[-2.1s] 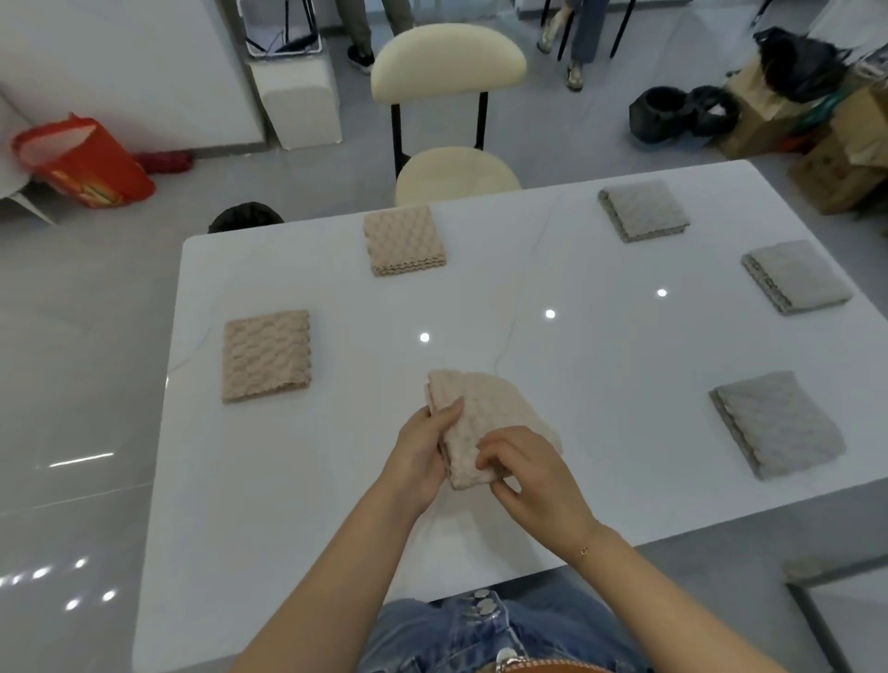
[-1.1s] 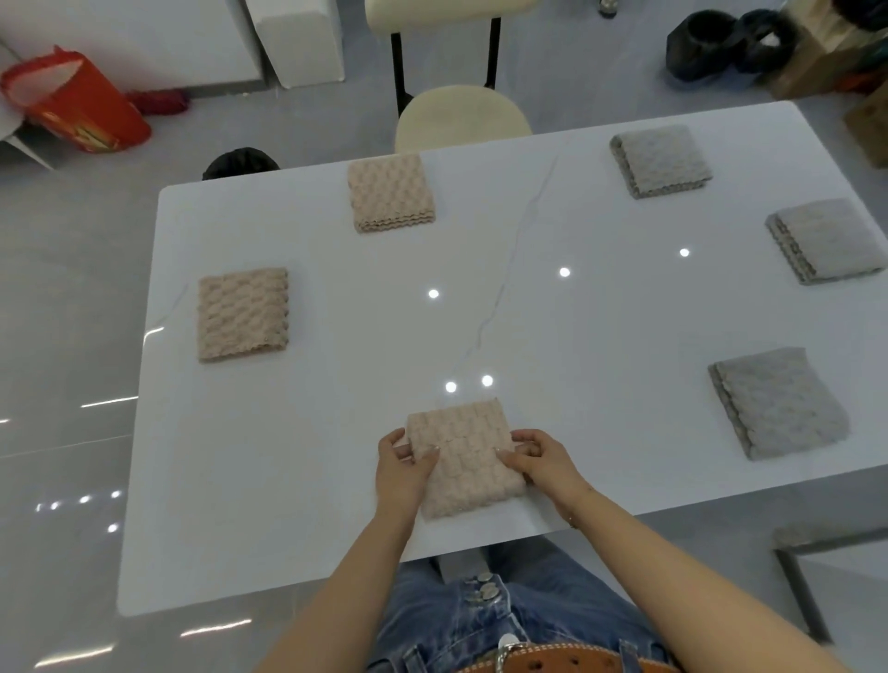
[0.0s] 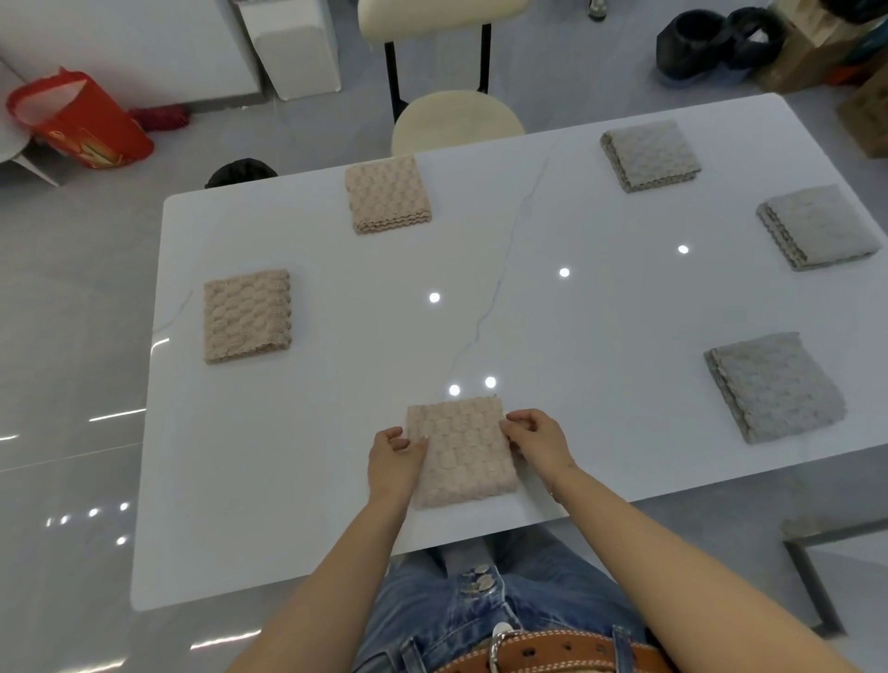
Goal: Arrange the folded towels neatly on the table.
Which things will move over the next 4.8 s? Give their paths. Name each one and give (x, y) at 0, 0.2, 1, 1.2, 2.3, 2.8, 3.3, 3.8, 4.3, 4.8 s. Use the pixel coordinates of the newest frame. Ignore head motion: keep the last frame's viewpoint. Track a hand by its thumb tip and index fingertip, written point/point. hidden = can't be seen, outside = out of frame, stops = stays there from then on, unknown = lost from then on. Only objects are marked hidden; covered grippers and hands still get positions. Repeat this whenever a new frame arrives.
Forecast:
left hand: (425, 436)/(401, 430) (417, 462)/(407, 464) (429, 492)/(422, 506) (428, 499)/(426, 511) (451, 467)/(436, 421) (430, 453)/(415, 431) (434, 450)/(424, 432) (410, 453)/(392, 423) (430, 484)/(442, 456) (397, 478)/(378, 434)
right hand: (503, 421)/(505, 418) (502, 458)/(512, 452) (503, 481)/(517, 481) (506, 478)/(519, 477) (479, 453)/(488, 405) (505, 468)/(512, 466) (496, 449)/(497, 437) (491, 455)/(498, 421) (483, 466)/(493, 431) (480, 465)/(490, 414)

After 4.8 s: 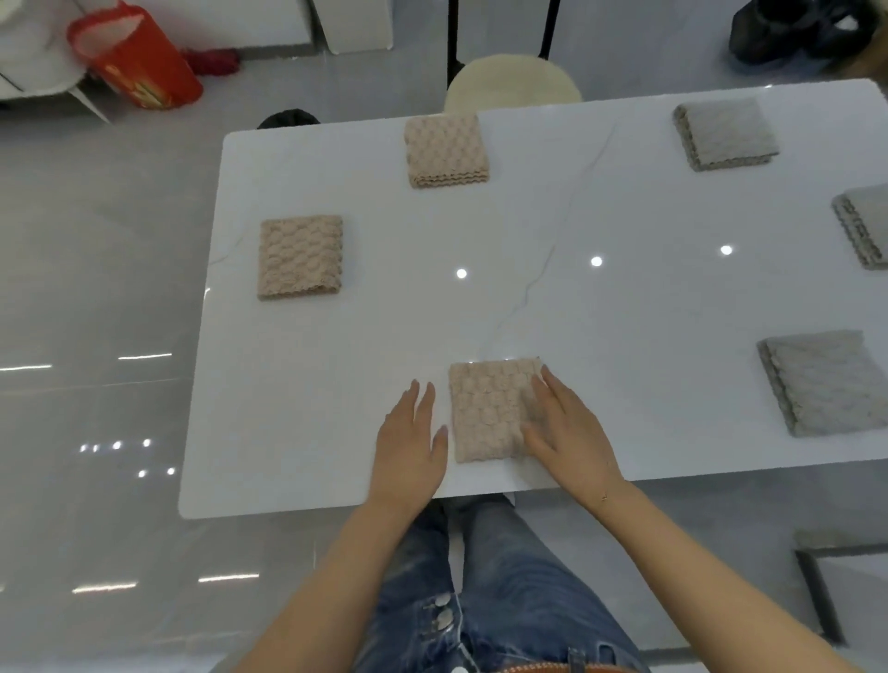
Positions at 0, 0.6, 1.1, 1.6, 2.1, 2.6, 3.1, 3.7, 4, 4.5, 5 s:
folded beige towel: (301, 257) (301, 257) (301, 257) (301, 257) (301, 257) (298, 264) (301, 277) (329, 269) (301, 290) (296, 308) (282, 300)
left hand: (441, 422)/(425, 380) (277, 406)/(286, 354) (195, 396)/(211, 345) (206, 333)/(238, 296) (188, 268)/(232, 248) (274, 218)/(300, 210) (323, 229)/(312, 209) (255, 204)/(258, 198) (242, 236)/(251, 237) (275, 253)/(291, 248) (254, 243)/(273, 244)
right hand: (524, 420)/(537, 374) (343, 418)/(383, 370) (261, 431)/(316, 389) (244, 396)/(296, 371) (191, 341)/(248, 344) (266, 296)/(300, 302) (296, 274)/(316, 282) (312, 290)/(318, 271) (280, 283)/(309, 303) (279, 308)/(298, 328) (260, 293)/(305, 326)

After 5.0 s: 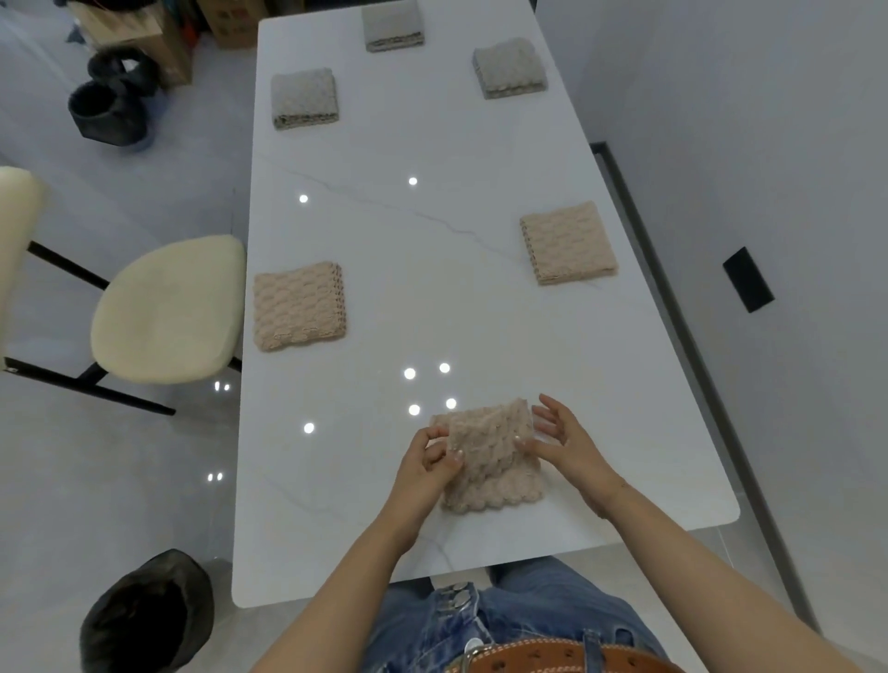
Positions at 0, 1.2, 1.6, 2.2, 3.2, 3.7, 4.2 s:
folded beige towel: (490, 455) (485, 458) (486, 457) (492, 459) (479, 468) stops
left hand: (461, 452)/(456, 435) (453, 451)/(447, 456) (494, 475)/(489, 437) (477, 458)/(467, 418) (445, 487)/(446, 455) (446, 490)/(439, 455) (473, 493)/(454, 439)
right hand: (516, 440)/(534, 399) (510, 413)/(513, 430) (536, 471)/(541, 468) (536, 467)/(543, 463) (513, 464)/(521, 439) (512, 465)/(513, 441) (495, 490)/(509, 427)

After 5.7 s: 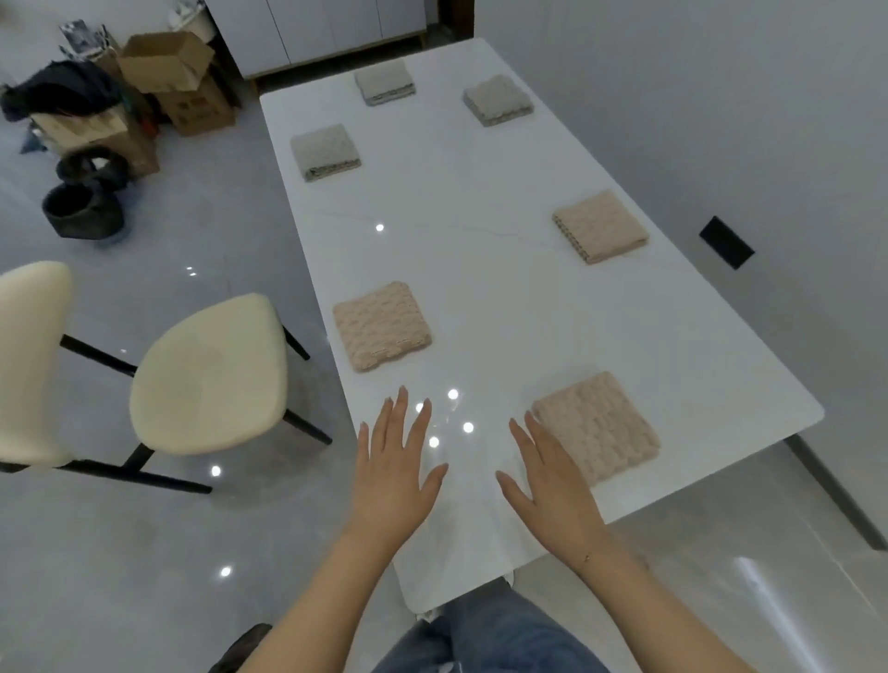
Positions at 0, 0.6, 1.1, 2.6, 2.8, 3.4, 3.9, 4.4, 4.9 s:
left hand: (443, 460)/(425, 401) (379, 370)/(387, 325) (338, 333)/(347, 326) (381, 270)/(386, 262) (385, 263)/(387, 262) (377, 256)/(379, 262) (391, 269)/(385, 272) (356, 278)/(354, 276) (353, 282)/(345, 286)
right hand: (497, 473)/(514, 416) (419, 387)/(454, 361) (381, 360)/(414, 341) (373, 320)/(387, 331) (370, 324)/(398, 333) (384, 297)/(400, 298) (417, 304)/(417, 304) (383, 324)/(389, 337) (377, 322)/(380, 328)

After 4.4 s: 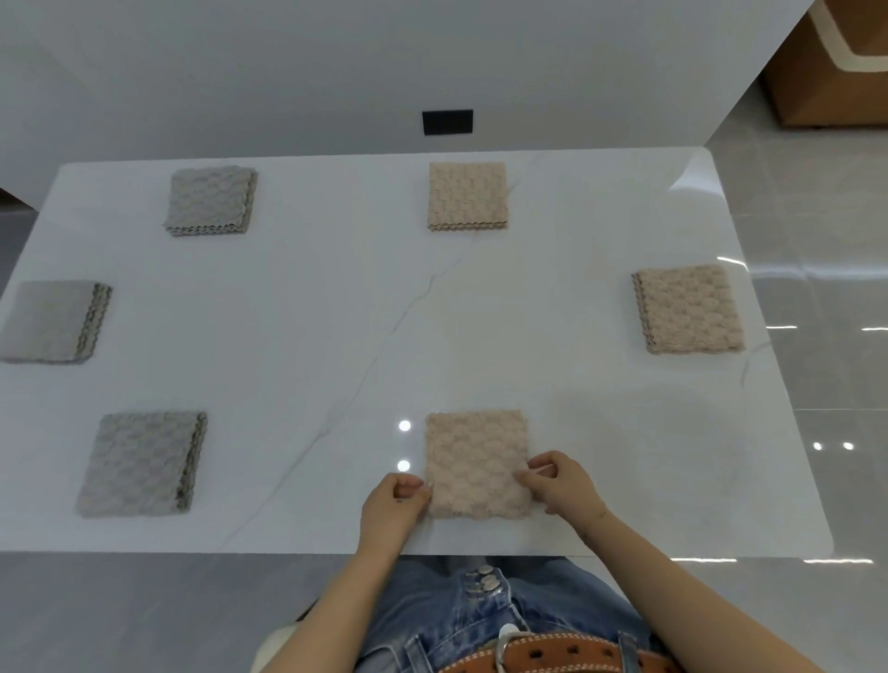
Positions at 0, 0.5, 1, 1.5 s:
left hand: (429, 485)/(422, 487) (429, 491)/(427, 504) (433, 501)/(434, 507) (439, 483)/(419, 468)
right hand: (513, 471)/(527, 469) (507, 478)/(519, 477) (519, 497)/(526, 509) (520, 493)/(530, 484)

